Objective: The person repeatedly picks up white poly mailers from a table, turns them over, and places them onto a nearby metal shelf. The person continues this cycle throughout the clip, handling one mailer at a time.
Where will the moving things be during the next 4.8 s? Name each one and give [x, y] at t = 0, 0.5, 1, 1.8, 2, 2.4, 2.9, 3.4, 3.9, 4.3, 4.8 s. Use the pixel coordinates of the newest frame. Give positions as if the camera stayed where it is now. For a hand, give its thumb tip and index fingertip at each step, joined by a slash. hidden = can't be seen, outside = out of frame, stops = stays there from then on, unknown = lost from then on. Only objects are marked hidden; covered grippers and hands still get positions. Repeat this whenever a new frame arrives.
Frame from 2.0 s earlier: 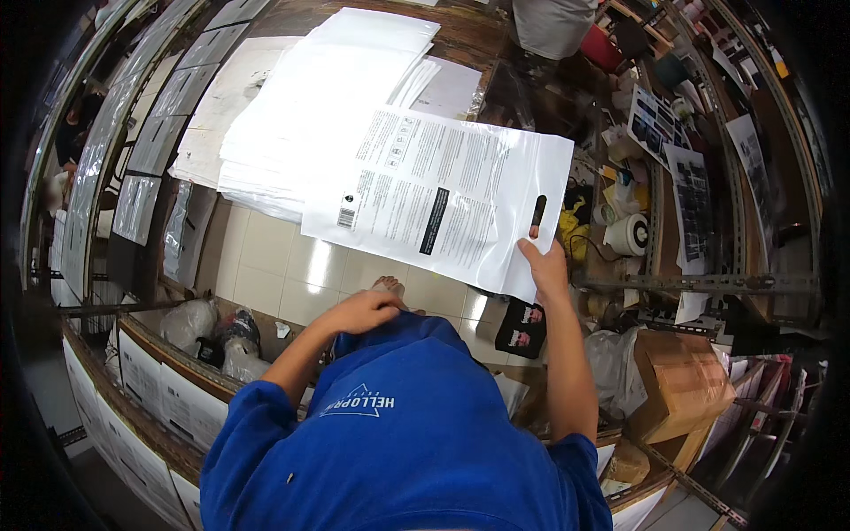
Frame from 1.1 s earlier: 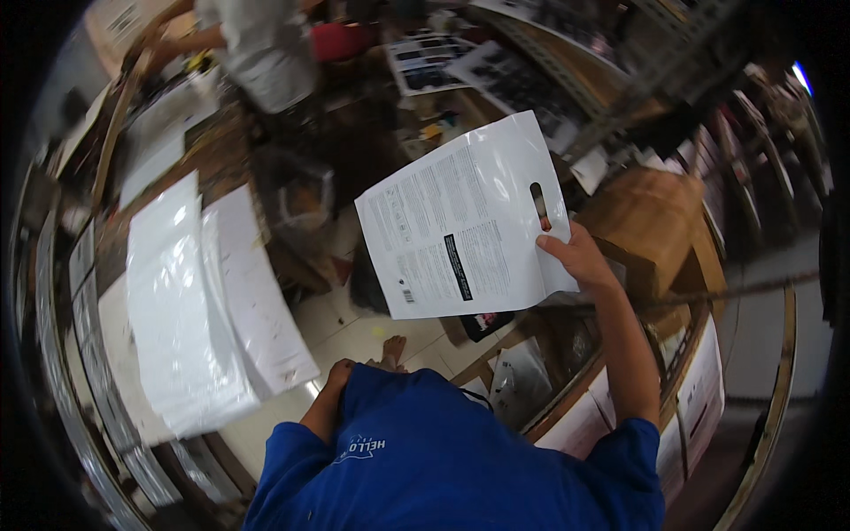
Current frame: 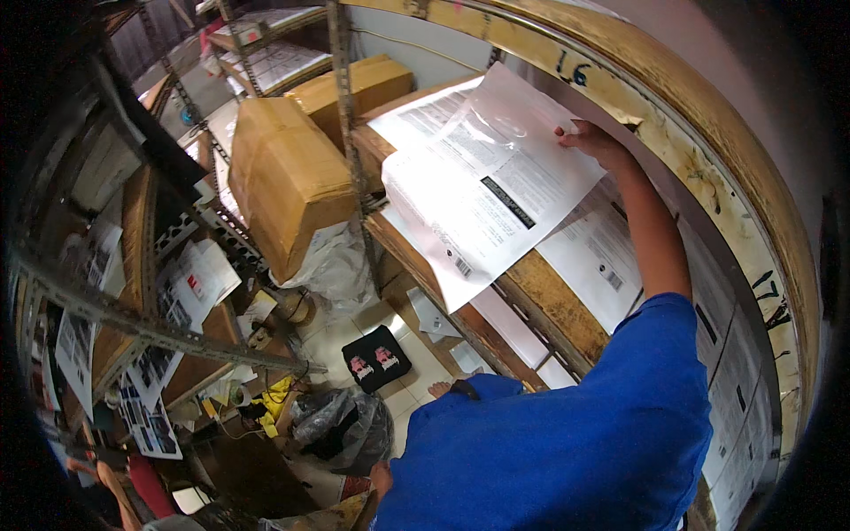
white printed poly mailer: [491, 183] [553, 243] [574, 235] [594, 224] [543, 212] stops
white printed poly mailer: hidden hidden hidden hidden hidden hidden hidden outside outside outside [294, 452]
left hand: [379, 458]/[384, 460] [374, 438]/[375, 441] [382, 439]/[385, 440] [392, 453]/[397, 453] [392, 453]/[397, 453] [375, 486]/[366, 480] outside outside outside [386, 510]/[361, 514] [400, 527]/[389, 524]
right hand: [563, 143]/[556, 123] [643, 198]/[644, 183] [665, 198]/[668, 186] [644, 164]/[647, 153] [614, 139]/[615, 126] [343, 225]/[325, 224] [400, 484]/[395, 485] [387, 455]/[384, 450] outside/[344, 530] [329, 505]/[331, 502] [280, 374]/[283, 363]

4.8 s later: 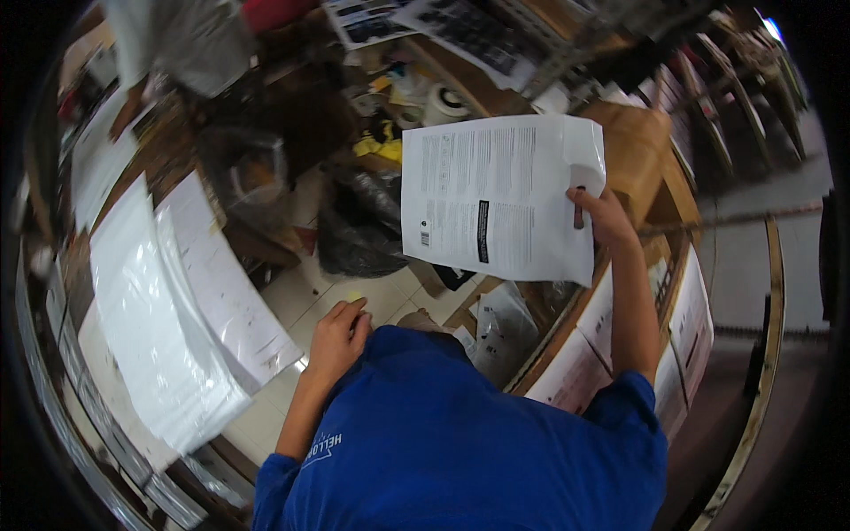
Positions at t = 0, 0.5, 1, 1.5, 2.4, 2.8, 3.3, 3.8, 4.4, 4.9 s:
white printed poly mailer: [502, 199] [654, 225] [688, 273] [677, 304] [663, 325] [659, 323] [694, 304] stops
left hand: [368, 318]/[366, 303] [386, 296]/[387, 286] [385, 285]/[383, 288] [383, 268]/[383, 273] [402, 255]/[400, 260] [403, 252]/[400, 259] [402, 254]/[397, 264] [407, 272]/[405, 261] [254, 330]/[242, 323] [252, 315]/[246, 312]
right hand: [571, 191]/[570, 192] [694, 236]/[694, 236] [715, 283]/[716, 283] [707, 334]/[706, 333] [702, 367]/[706, 369] [701, 372]/[705, 375] [720, 280]/[723, 277] [522, 219]/[517, 211] [437, 271]/[438, 274] [448, 284]/[450, 284]

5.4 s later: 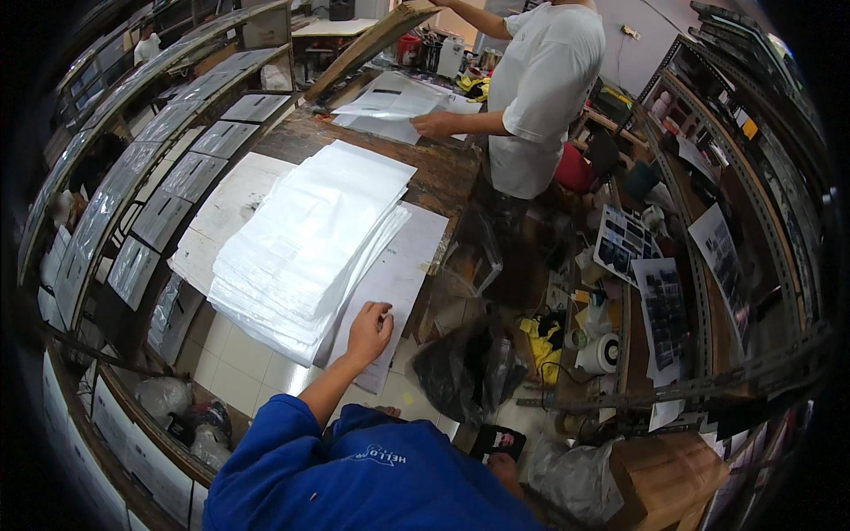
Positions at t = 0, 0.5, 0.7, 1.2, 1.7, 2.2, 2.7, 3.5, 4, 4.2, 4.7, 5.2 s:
white printed poly mailer: [392, 104] [391, 190] [412, 221] [427, 315] [515, 375] [592, 454] [578, 529] outside outside outside outside outside
left hand: [390, 320]/[389, 310] [363, 229]/[364, 219] [375, 265]/[373, 265] [431, 372]/[435, 360] [503, 462]/[514, 445] [469, 446]/[476, 438] [389, 420]/[381, 417] [425, 429]/[418, 428] [414, 424]/[409, 423] [426, 428]/[421, 428] [423, 429]/[415, 427] [414, 432]/[407, 431]
right hand: [487, 461]/[487, 460] [484, 471]/[482, 471] [480, 476]/[479, 477] [447, 405]/[463, 367] [524, 413]/[529, 408] [599, 485]/[604, 485] outside outside outside outside outside outside

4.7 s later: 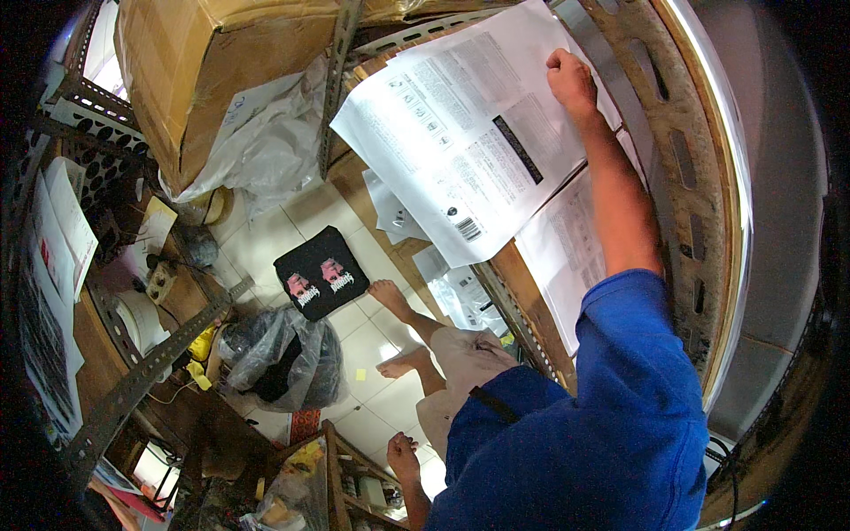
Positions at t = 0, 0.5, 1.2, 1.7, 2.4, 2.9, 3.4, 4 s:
white printed poly mailer: [471, 133] [510, 115] stops
left hand: [401, 437]/[404, 434] [410, 434]/[413, 431] [410, 435]/[411, 431] [439, 506]/[425, 496] outside outside outside outside
right hand: [553, 68]/[551, 63] [597, 60]/[595, 56] [549, 58]/[549, 47] [411, 470]/[400, 466] [410, 463]/[402, 460] [462, 414]/[454, 405] [451, 393]/[445, 381] [455, 374]/[454, 366]

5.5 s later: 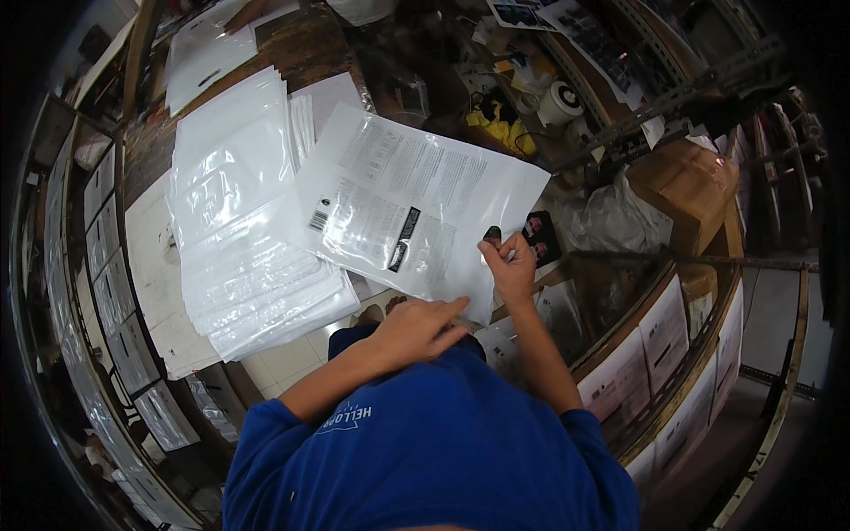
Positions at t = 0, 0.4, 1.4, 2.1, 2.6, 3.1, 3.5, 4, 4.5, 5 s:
white printed poly mailer: [418, 212] [439, 208] [495, 210] [529, 200] [585, 210] [609, 224] [608, 225] [600, 223] [625, 254] [598, 366]
left hand: [463, 332]/[467, 299] [353, 242]/[341, 220] [363, 192]/[356, 183] [375, 202]/[370, 201] [432, 218]/[428, 217] [472, 217]/[468, 216] [480, 217]/[476, 216] [477, 219]/[474, 217] [472, 248]/[468, 239] [392, 341]/[384, 340]
right hand: [482, 246]/[500, 257] [510, 239]/[528, 255] [552, 242]/[566, 261] [582, 241]/[589, 260] [624, 249]/[629, 267] [641, 265]/[643, 281] [644, 267]/[645, 282] [643, 264]/[645, 276] [638, 283]/[645, 279] [622, 416]/[626, 414]

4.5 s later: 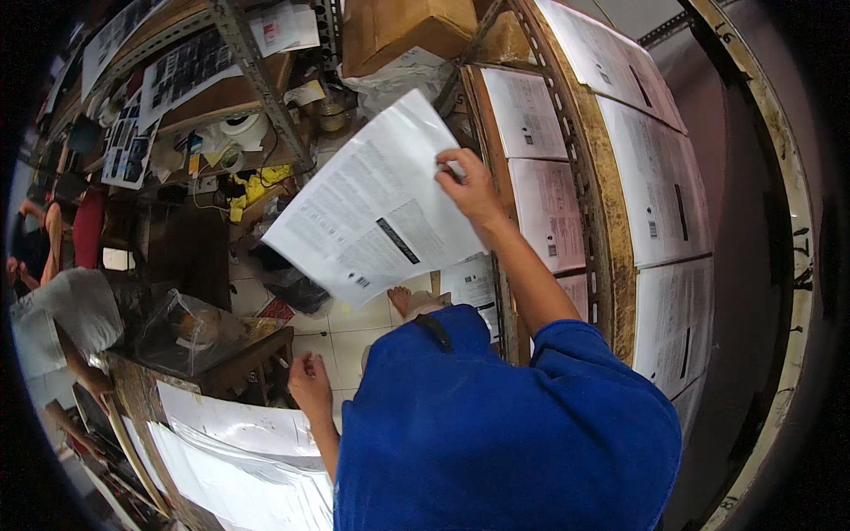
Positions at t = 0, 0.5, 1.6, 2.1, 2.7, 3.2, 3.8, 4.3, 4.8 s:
white printed poly mailer: [379, 206] [530, 217] [560, 213] stops
white printed poly mailer: hidden hidden hidden [177, 517] outside outside [321, 526] [328, 490] [348, 463]
left hand: [316, 359]/[309, 355] [392, 417]/[389, 420] [396, 379]/[389, 374] [260, 526]/outside outside/[308, 530] [383, 517]/[373, 514] [405, 513]/[397, 510] [399, 514]/[395, 512] [386, 481]/[388, 478]
right hand: [440, 174]/[441, 160] [603, 215]/[603, 210] [520, 183]/[522, 173] [379, 405]/[374, 401] [386, 445]/[380, 437] [352, 498]/[342, 487] [361, 490]/[352, 478] [368, 460]/[360, 451] [404, 431]/[397, 419]

